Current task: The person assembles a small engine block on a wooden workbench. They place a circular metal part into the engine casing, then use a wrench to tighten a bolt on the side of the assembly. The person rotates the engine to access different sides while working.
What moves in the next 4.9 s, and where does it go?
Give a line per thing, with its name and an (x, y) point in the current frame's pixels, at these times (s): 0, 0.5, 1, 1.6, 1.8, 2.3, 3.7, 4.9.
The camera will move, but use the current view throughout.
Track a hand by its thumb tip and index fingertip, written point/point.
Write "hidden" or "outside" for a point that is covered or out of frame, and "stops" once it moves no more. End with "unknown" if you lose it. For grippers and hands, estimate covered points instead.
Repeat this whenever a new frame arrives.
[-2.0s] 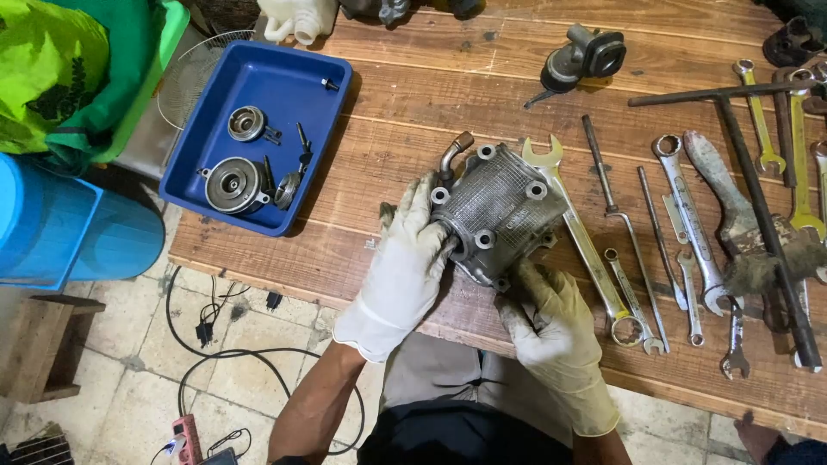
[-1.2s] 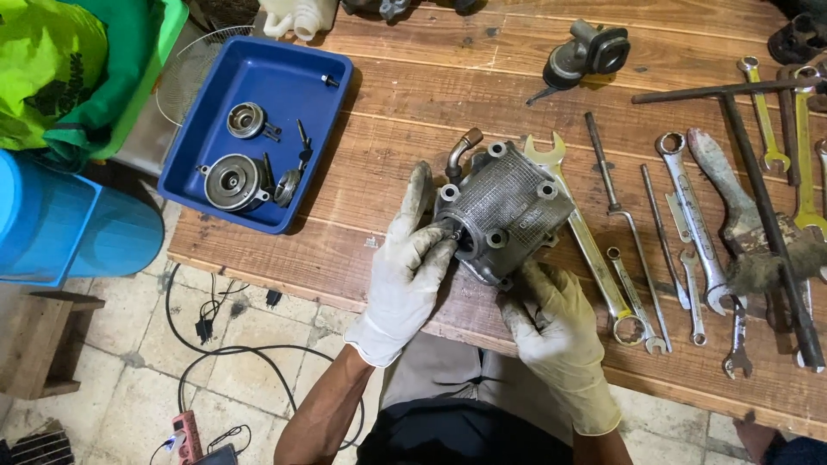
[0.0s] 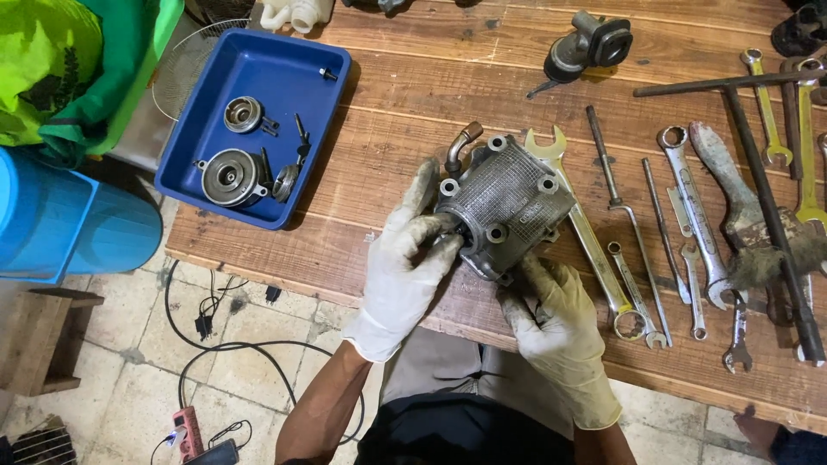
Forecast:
large round metal cover: (230, 177) (230, 177) (230, 177) (230, 177) (230, 177) (235, 174) (488, 335) (500, 328)
left hand: (456, 241)/(459, 225) (454, 234)/(452, 225) (461, 234)/(458, 237) (433, 243)/(434, 209) (302, 223)/(299, 192) (255, 205)/(222, 133) (510, 403)/(490, 282) (475, 344)/(488, 294)
right hand: (508, 297)/(524, 257) (504, 296)/(525, 259) (518, 296)/(535, 251) (514, 310)/(524, 264) (514, 307)/(524, 269) (510, 304)/(519, 269) (527, 414)/(512, 292) (469, 372)/(544, 299)

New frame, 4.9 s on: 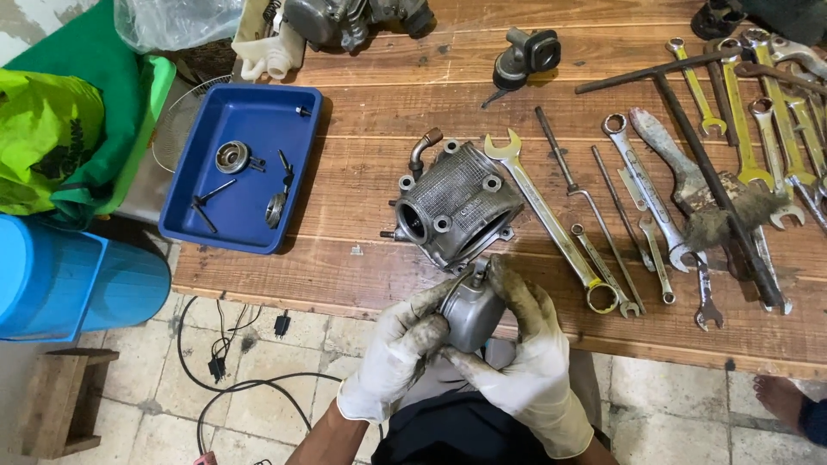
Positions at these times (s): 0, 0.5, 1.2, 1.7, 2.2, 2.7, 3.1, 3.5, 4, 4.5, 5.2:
grey metal engine cylinder head: (457, 203) (457, 203) (457, 203) (457, 203) (457, 203) (457, 203) (457, 203) (457, 203) (457, 203) (457, 203) (470, 189)
large round metal cover: (472, 311) (466, 307) (463, 309) (512, 295) (506, 298) (506, 295) (504, 297) (503, 298) (504, 295) (509, 292) (491, 248)
left hand: (442, 323)/(455, 281) (444, 329)/(453, 279) (443, 336)/(444, 282) (411, 234)/(408, 221) (411, 239)/(414, 225) (411, 238)/(416, 223) (410, 236)/(415, 221) (407, 236)/(414, 224) (409, 239)/(416, 219) (404, 246)/(403, 218) (448, 225)/(462, 184)
right hand: (445, 354)/(501, 276) (445, 352)/(492, 270) (443, 352)/(491, 274) (489, 329)/(543, 266) (484, 335)/(532, 265) (489, 332)/(533, 270) (490, 338)/(526, 269) (488, 338)/(525, 268) (488, 332)/(531, 261) (488, 326)/(538, 263) (475, 272)/(528, 226)

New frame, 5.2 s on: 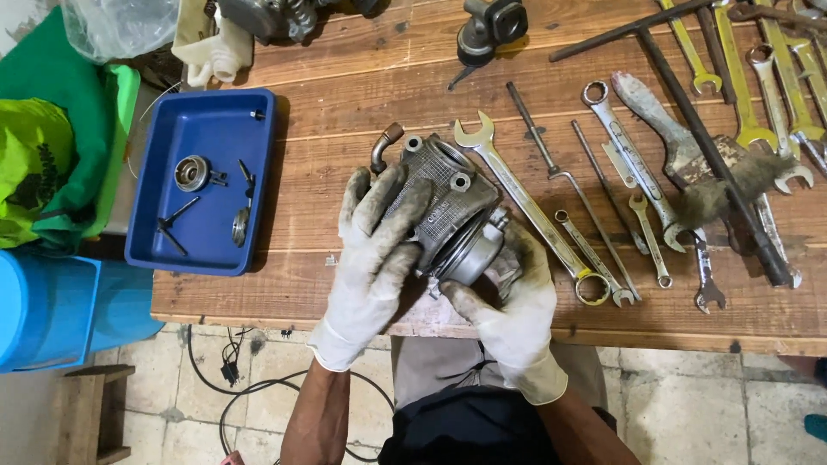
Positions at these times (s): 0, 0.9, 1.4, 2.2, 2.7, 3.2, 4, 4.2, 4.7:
large round metal cover: (470, 252) (468, 242) (467, 241) (464, 241) (467, 241) (466, 241) (461, 244) (454, 246) (459, 239)
left hand: (409, 247)/(422, 197) (443, 286)/(413, 218) (440, 283)/(411, 219) (440, 279)/(410, 218) (444, 271)/(414, 218) (445, 271)/(412, 221) (449, 276)/(402, 211) (446, 287)/(385, 173) (459, 276)/(393, 180)
right hand: (452, 285)/(506, 228) (447, 276)/(496, 219) (445, 276)/(501, 220) (441, 277)/(500, 221) (445, 278)/(505, 219) (446, 275)/(505, 216) (536, 186)/(480, 150) (529, 175)/(461, 157) (544, 151)/(470, 140)

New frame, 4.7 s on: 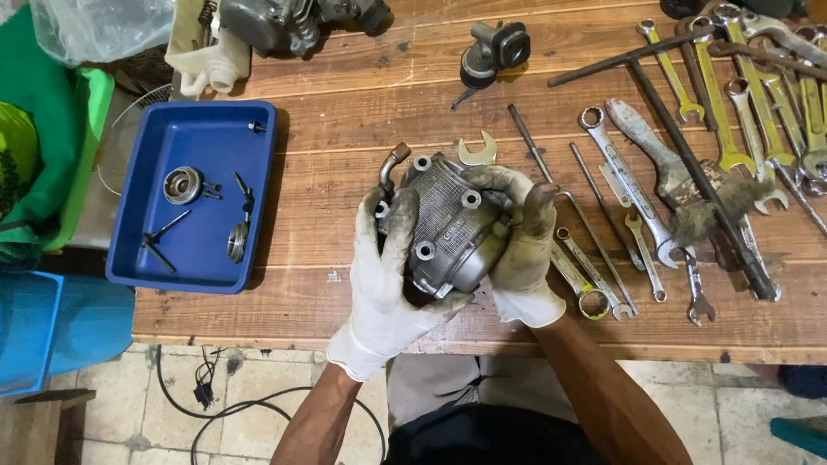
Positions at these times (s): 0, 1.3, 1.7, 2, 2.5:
left hand: (471, 295)/(410, 200) (454, 309)/(417, 206) (460, 300)/(376, 224) (442, 298)/(369, 215) (443, 298)/(362, 223)
right hand: (558, 174)/(479, 161) (521, 200)/(483, 176) (631, 252)/(618, 223) (610, 243)/(595, 214) (613, 220)/(619, 213)

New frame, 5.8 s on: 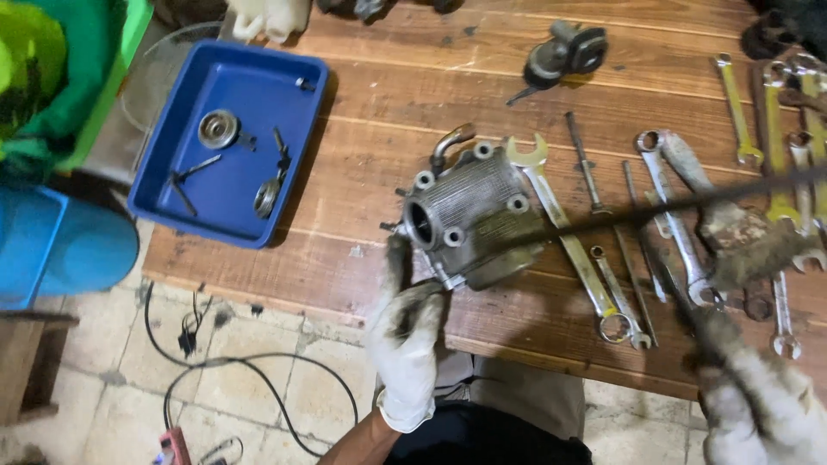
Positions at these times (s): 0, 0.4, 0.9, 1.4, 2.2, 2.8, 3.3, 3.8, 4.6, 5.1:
grey metal engine cylinder head: (470, 209) (481, 209) (477, 209) (468, 211) (468, 211) (468, 211) (468, 211) (468, 211) (468, 211) (491, 217)
dark T-handle socket wrench: hidden (733, 242) (705, 251) (723, 281) stops
short dark bolt: (246, 138) (246, 138) (246, 138) (246, 138) hidden hidden hidden (468, 338) (538, 241) (535, 246)
left hand: (439, 300)/(439, 288) (518, 297)/(467, 222) (519, 304)/(460, 200) (271, 206)/(261, 183) (246, 148)/(250, 131) (227, 147)/(214, 146) (427, 350)/(433, 333) (456, 344)/(460, 327) (456, 280)/(445, 240) (528, 156)/(542, 146)

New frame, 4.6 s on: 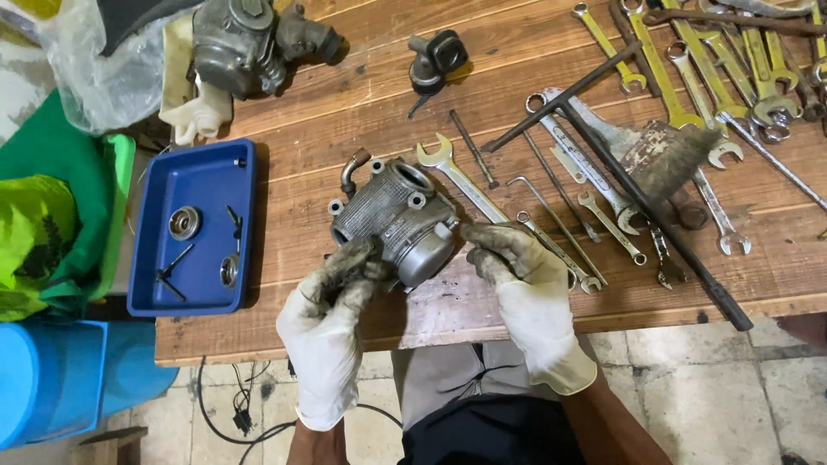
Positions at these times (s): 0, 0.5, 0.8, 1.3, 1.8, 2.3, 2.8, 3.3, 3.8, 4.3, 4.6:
grey metal engine cylinder head: (390, 217) (411, 219) (412, 215) stops
left hand: (369, 283)/(353, 253) (405, 160)/(412, 147) (401, 162)/(402, 149) stops
right hand: (470, 257)/(475, 230) (477, 241)/(479, 219) (468, 249)/(474, 223) (462, 241)/(467, 219) (461, 246)/(468, 214) (464, 234)/(468, 224) (466, 234)/(462, 224) (472, 234)/(462, 236) (460, 240)/(462, 222) stops

